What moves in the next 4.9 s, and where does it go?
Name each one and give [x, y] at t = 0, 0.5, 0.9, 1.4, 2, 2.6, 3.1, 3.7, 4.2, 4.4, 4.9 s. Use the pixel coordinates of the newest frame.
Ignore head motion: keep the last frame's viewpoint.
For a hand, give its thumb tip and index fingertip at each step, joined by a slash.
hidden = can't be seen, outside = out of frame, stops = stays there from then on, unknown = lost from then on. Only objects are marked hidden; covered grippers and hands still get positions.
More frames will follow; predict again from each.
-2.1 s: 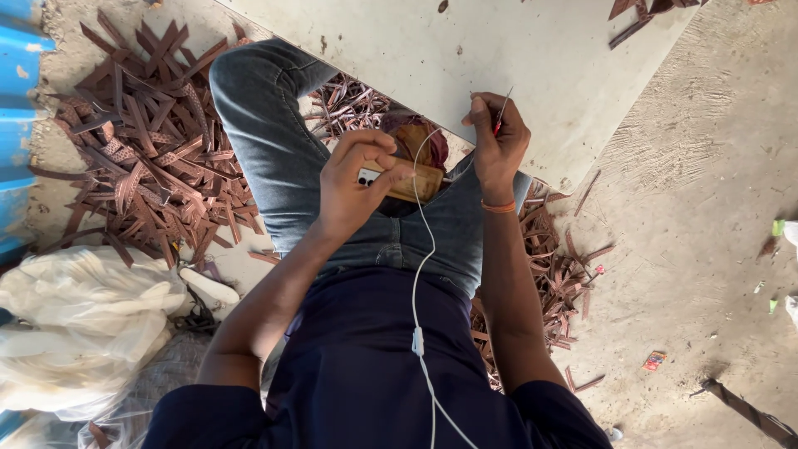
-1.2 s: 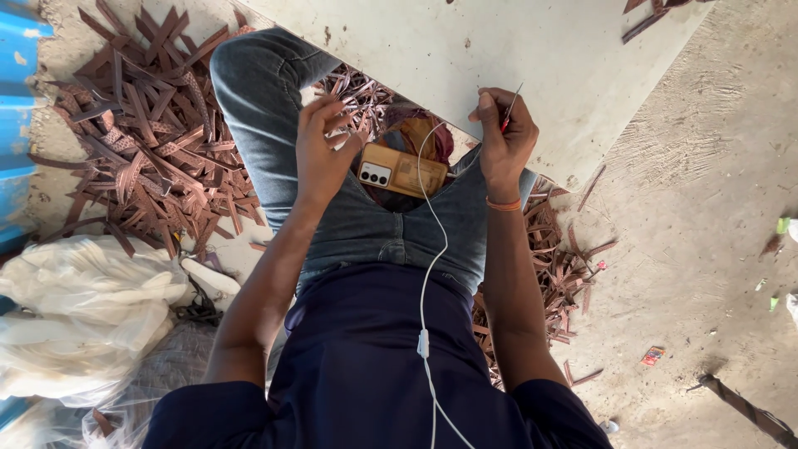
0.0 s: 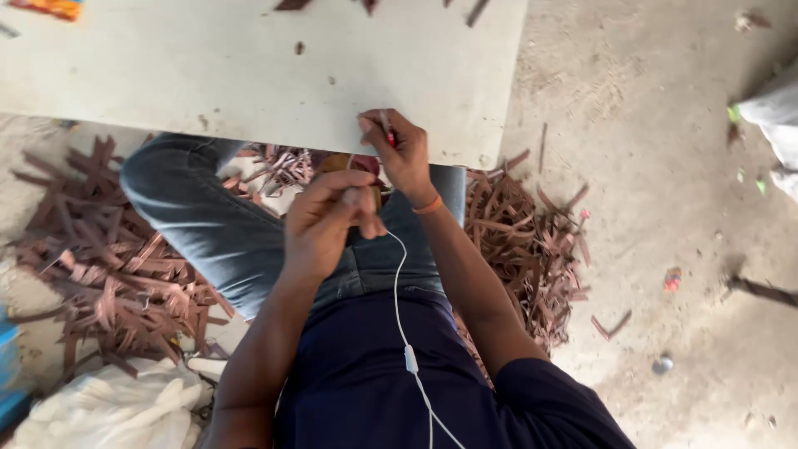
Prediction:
red-handled thread snips: [389, 132] [397, 126] [394, 135] [395, 134] [396, 133] [396, 131] [399, 129] [395, 136] [392, 142] [394, 131] [397, 108]
left hand: [348, 195]/[363, 178] outside/[494, 433] outside outside/[548, 446] outside [424, 438]/[457, 378] outside/[461, 410] [329, 145]/[370, 127] unknown
right hand: [364, 123]/[363, 119] [371, 114]/[368, 110] [369, 125]/[365, 121] [369, 124]/[367, 120] [371, 122]/[369, 118] [373, 123]/[369, 119] [372, 120]/[370, 116] [386, 135]/[385, 144] [366, 133]/[362, 127] [379, 127]/[372, 115] [375, 116]/[369, 98]

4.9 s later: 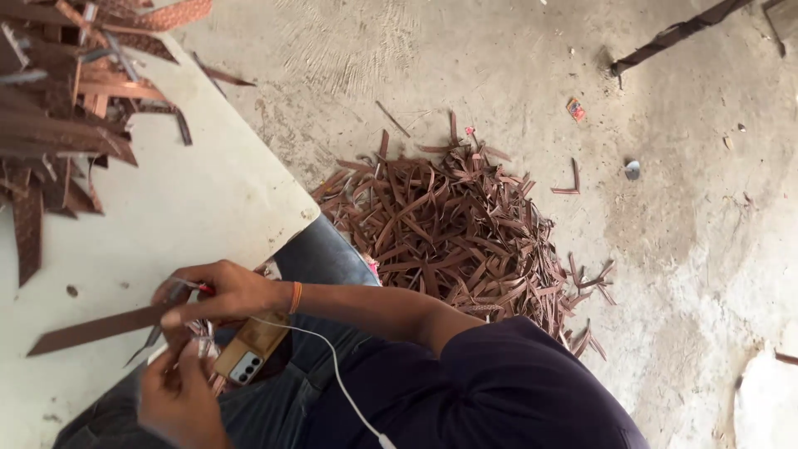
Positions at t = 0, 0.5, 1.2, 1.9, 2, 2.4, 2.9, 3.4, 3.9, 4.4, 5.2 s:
red-handled thread snips: [193, 287] [218, 223] [216, 232] [220, 297] [213, 292] [214, 279] [175, 254] [190, 268] [182, 295] [178, 294] [172, 296]
brown V-shaped sandal strap: [160, 316] [176, 237] [178, 260] [156, 305] [143, 304] [145, 314] [153, 299] [148, 298] [145, 303] [153, 295] [145, 305]
left hand: [190, 347]/[182, 348] [128, 379]/[105, 392] [110, 446]/[69, 435] [155, 305]/[152, 289] [150, 298]/[138, 287] [134, 324]/[130, 319] [171, 301]/[157, 302] [163, 298]/[164, 300] [149, 304]/[153, 306] [165, 293]/[163, 300] [150, 313]/[150, 312]
right hand: [176, 316]/[165, 303] [185, 236]/[180, 228] [188, 250]/[186, 242] [203, 307]/[187, 305] [203, 298]/[182, 287] [203, 287]/[193, 275] [156, 269]/[185, 256] [174, 283]/[168, 261] [176, 301]/[156, 288] [183, 294]/[169, 287] [177, 298]/[157, 291]

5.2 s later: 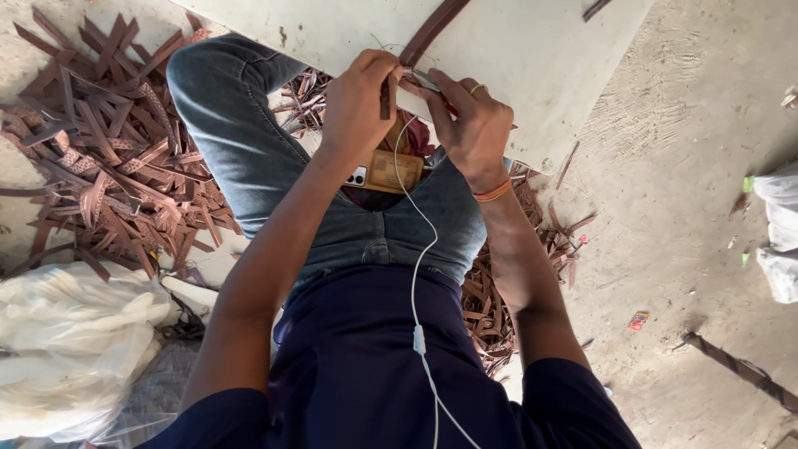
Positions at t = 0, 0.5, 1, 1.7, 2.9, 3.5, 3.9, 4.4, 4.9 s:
left hand: [396, 72]/[395, 71] [402, 104]/[404, 87] [402, 81]/[396, 73] [394, 74]/[389, 72] [392, 81]/[387, 76] [397, 83]/[390, 74] [395, 83]/[389, 75] [396, 81]/[389, 73] [399, 95]/[394, 84]

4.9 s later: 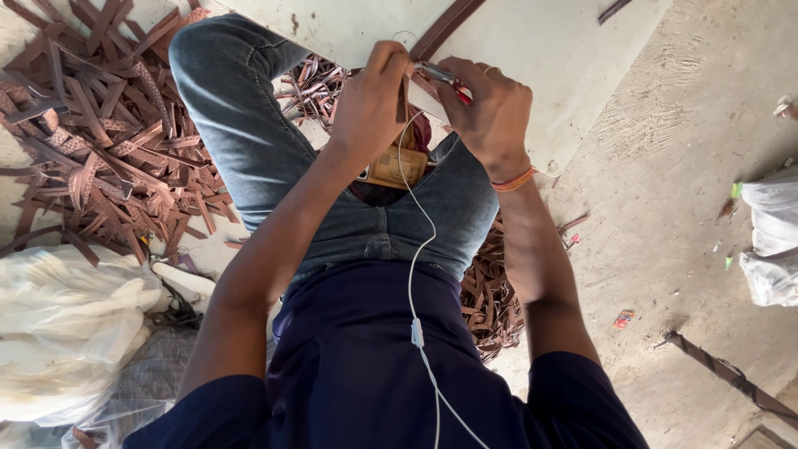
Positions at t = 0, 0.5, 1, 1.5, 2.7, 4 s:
red-handled thread snips: [446, 80] [445, 84] [437, 79] [439, 76] [437, 75] [516, 101]
left hand: [410, 84]/[406, 72] [399, 60]/[393, 53] [391, 50]/[393, 58] [398, 74]/[396, 71] [221, 55]/[242, 45] unknown
right hand: [444, 79]/[449, 63] [437, 84]/[446, 71] [431, 82]/[441, 72] [432, 74]/[438, 66] [422, 76]/[437, 60] [498, 82]/[487, 77]

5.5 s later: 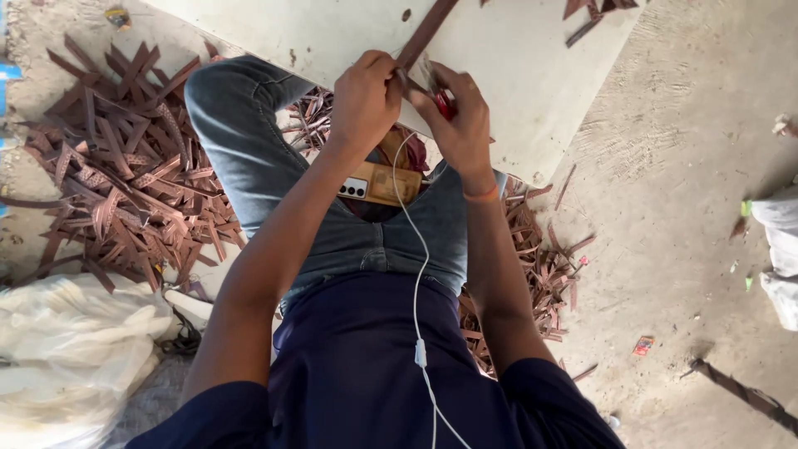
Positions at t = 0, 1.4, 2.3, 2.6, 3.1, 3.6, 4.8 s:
red-handled thread snips: [439, 95] [429, 102] [431, 97] [428, 98] [433, 96] [428, 92] [424, 88]
left hand: [395, 77]/[394, 74] [394, 77]/[397, 78] [402, 102]/[398, 94] [391, 82]/[389, 78] [386, 71]/[386, 78] [393, 86]/[392, 85] [383, 74]/[384, 76]

